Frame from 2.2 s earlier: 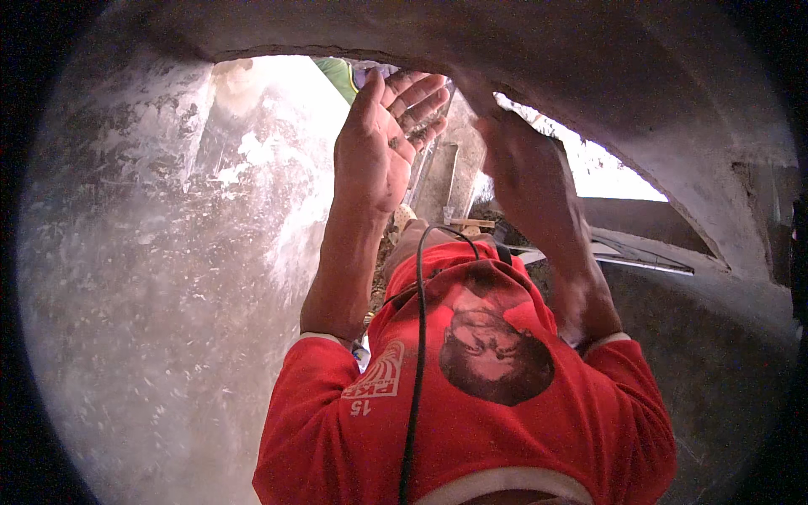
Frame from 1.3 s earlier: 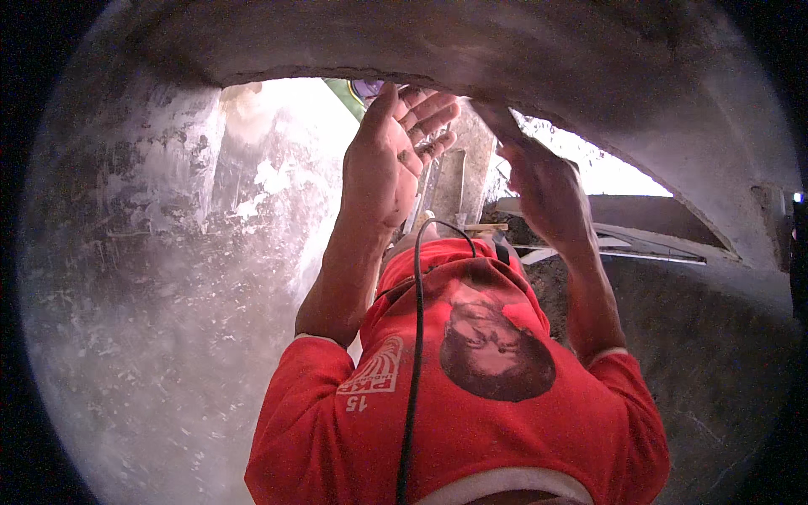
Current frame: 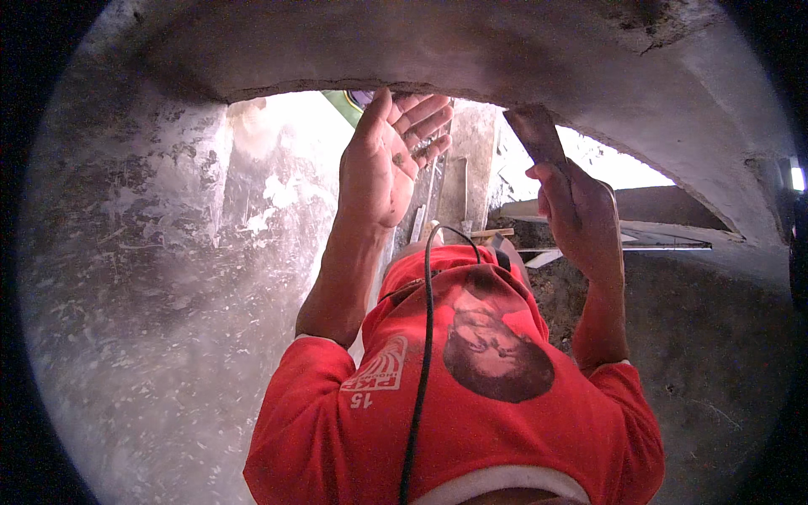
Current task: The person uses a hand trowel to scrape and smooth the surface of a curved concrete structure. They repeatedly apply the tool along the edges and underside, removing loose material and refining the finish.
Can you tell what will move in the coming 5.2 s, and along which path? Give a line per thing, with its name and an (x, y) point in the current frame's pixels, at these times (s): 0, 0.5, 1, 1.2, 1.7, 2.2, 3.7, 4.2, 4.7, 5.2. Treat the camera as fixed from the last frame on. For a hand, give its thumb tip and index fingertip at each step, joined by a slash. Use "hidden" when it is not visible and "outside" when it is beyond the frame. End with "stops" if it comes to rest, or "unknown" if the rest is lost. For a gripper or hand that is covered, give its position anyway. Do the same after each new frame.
metal hand trowel: (549, 160) (517, 148) (446, 119) (482, 137) (422, 116) (436, 122) (416, 124) (335, 104) (352, 114) (382, 124)
left hand: (375, 88)/(430, 93) (350, 96)/(402, 91) (346, 94)/(392, 88) (334, 97)/(374, 90) (310, 100)/(355, 88) (310, 94)/(358, 86) (267, 87)/(323, 76) (263, 88)/(317, 81) (244, 98)/(296, 84) (240, 101)/(286, 81)
right hand: (540, 165)/(531, 174) (502, 147)/(493, 152) (452, 127)/(448, 127) (462, 144)/(457, 141) (419, 130)/(416, 128) (424, 138)/(429, 138) (391, 132)/(395, 135) (345, 121)/(339, 115) (345, 126)/(345, 123) (364, 129)/(368, 134)

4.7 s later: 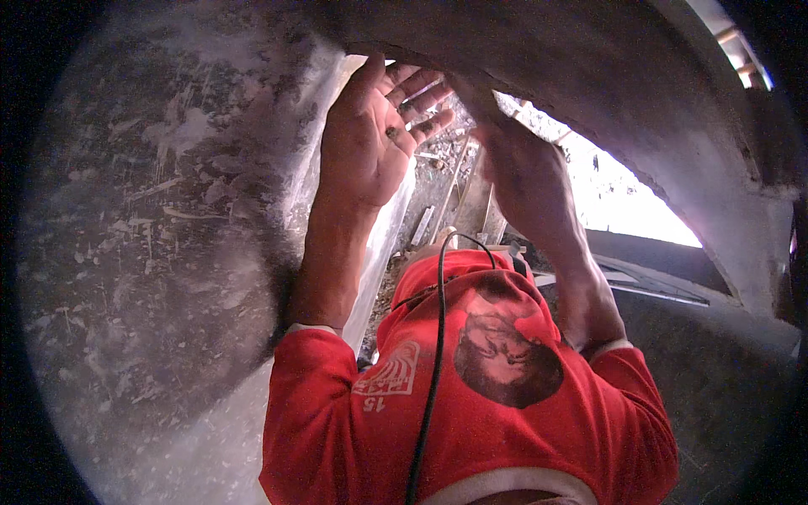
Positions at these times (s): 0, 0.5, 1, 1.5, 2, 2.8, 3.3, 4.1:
metal hand trowel: (490, 120) (512, 141) (450, 94) (501, 129) (422, 80) (468, 103) (499, 134) (447, 91)
left hand: (374, 52)/(421, 60) (365, 53)/(412, 53) (368, 53)/(412, 56) (353, 64)/(397, 53) (357, 66)/(395, 57) (348, 74)/(388, 58) (348, 67)/(397, 54) (359, 62)/(398, 53)
right hand: (484, 132)/(474, 125) (497, 141)/(488, 144) (468, 116)/(459, 118) (475, 121)/(466, 122) (433, 102)/(422, 90) (438, 105)/(432, 103) (486, 131)/(478, 140) (447, 101)/(446, 104)

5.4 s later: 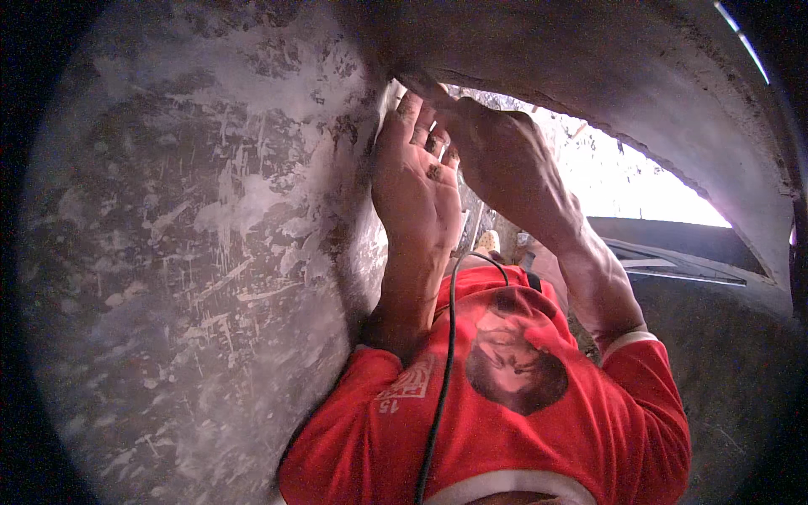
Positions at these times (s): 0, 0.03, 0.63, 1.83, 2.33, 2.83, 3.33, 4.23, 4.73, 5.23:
metal hand trowel: (444, 104) (451, 104) (459, 100) (459, 120) (454, 116) (440, 105) (437, 100) (506, 123) (524, 118) (533, 119)
left hand: (393, 107)/(421, 86) (391, 107)/(419, 84) (390, 117)/(422, 91) (427, 103)/(436, 83) (430, 119)/(419, 96) (458, 154)/(428, 109) (465, 139)/(431, 106) (437, 124)/(430, 103) (442, 109)/(442, 86) (454, 112)/(475, 71)
right hand: (461, 129)/(446, 104) (468, 133)/(452, 112) (469, 127)/(465, 117) (439, 132)/(445, 115) (430, 126)/(437, 111) (405, 138)/(420, 108) (410, 142)/(414, 113) (502, 124)/(494, 128) (525, 124)/(514, 129) (529, 127)/(507, 106)

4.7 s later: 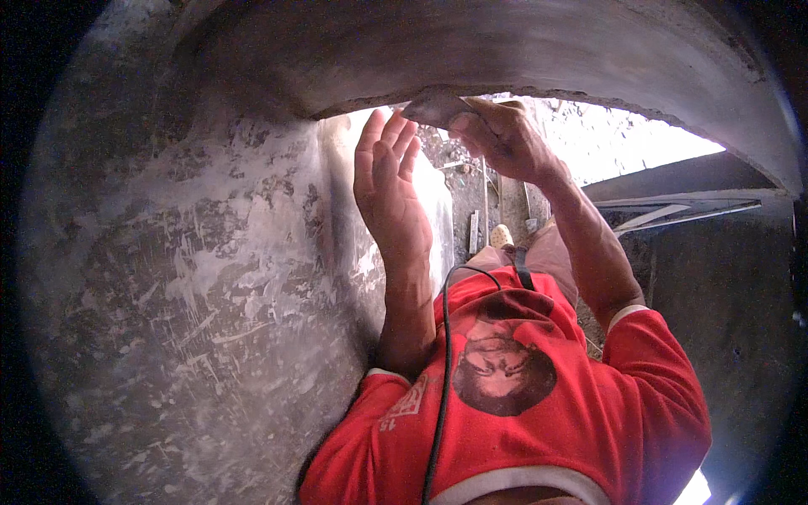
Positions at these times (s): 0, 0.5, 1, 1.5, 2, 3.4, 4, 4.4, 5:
metal hand trowel: (461, 119) (469, 117) (488, 120) (487, 118) (509, 119) (516, 115) (629, 154) (625, 156) (643, 157)
left hand: (377, 140)/(378, 115) (380, 141)/(396, 92) (361, 147)/(385, 98) (363, 148)/(394, 96) (365, 144)/(399, 96) (397, 138)/(424, 89) (541, 100)/(542, 96) (553, 92)/(558, 73) (616, 143)/(611, 106)
right hand: (460, 125)/(458, 132) (468, 125)/(441, 113) (474, 126)/(469, 122) (489, 121)/(488, 121) (512, 121)/(514, 124) (517, 119)/(518, 124) (640, 155)/(620, 141) (638, 151)/(620, 146) (661, 153)/(637, 144)

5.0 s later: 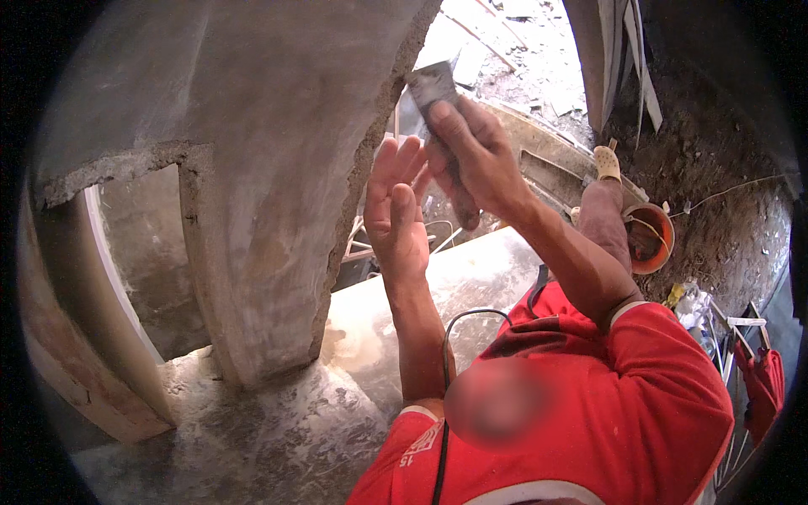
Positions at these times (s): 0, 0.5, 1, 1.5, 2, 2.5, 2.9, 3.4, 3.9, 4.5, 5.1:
metal hand trowel: (446, 134) (411, 176) (414, 167) (413, 174) (419, 163) (420, 146) (430, 117) (434, 91) (438, 88) (442, 85) (443, 80)
left hand: (400, 191)/(391, 146) (362, 199)/(387, 146) (366, 200)/(382, 145) (364, 188)/(390, 138) (366, 186)/(381, 131) (368, 167)/(386, 113) (374, 156)/(389, 106) (377, 146)/(389, 96) (381, 134)/(389, 94) (388, 130)/(394, 82) (397, 111)/(401, 68)
right hand: (441, 108)/(432, 133) (413, 130)/(396, 155) (415, 123)/(408, 157) (415, 114)/(401, 149) (419, 103)/(402, 135) (428, 74)/(418, 112) (431, 71)/(418, 109) (437, 46)/(422, 84) (442, 40)/(426, 79) (445, 22)/(430, 57) (451, 10)/(440, 43)

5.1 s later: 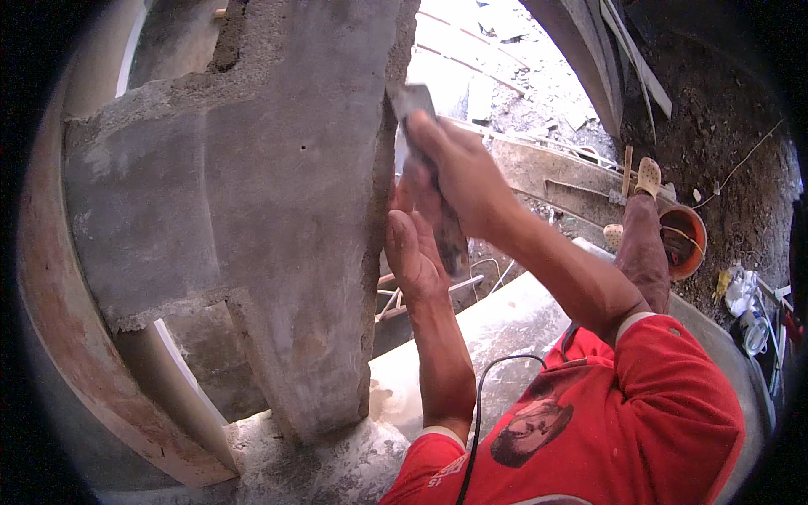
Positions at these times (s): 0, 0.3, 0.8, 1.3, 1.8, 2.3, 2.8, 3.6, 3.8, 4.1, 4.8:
metal hand trowel: (431, 172) (437, 148) (435, 154) (437, 142) (436, 143) (437, 138) (442, 127) (445, 113) (449, 95) (454, 113) (450, 69)
left hand: (394, 215)/(395, 162) (392, 211)/(392, 155) (394, 204)/(390, 150) (393, 204)/(398, 145) (391, 204)/(399, 143) (394, 193)/(398, 134) (388, 194)/(401, 136) (405, 172)/(399, 122) (406, 170)/(407, 119) (413, 158)/(405, 115) (343, 143)/(357, 99)
right hand: (421, 99)/(420, 135) (418, 89)/(418, 125) (420, 90)/(420, 129) (426, 74)/(424, 109) (426, 78)/(427, 117) (427, 68)/(424, 103) (429, 62)/(428, 104) (432, 45)/(428, 84) (427, 41)/(417, 81) (432, 46)/(431, 88) (435, 18)/(432, 61)

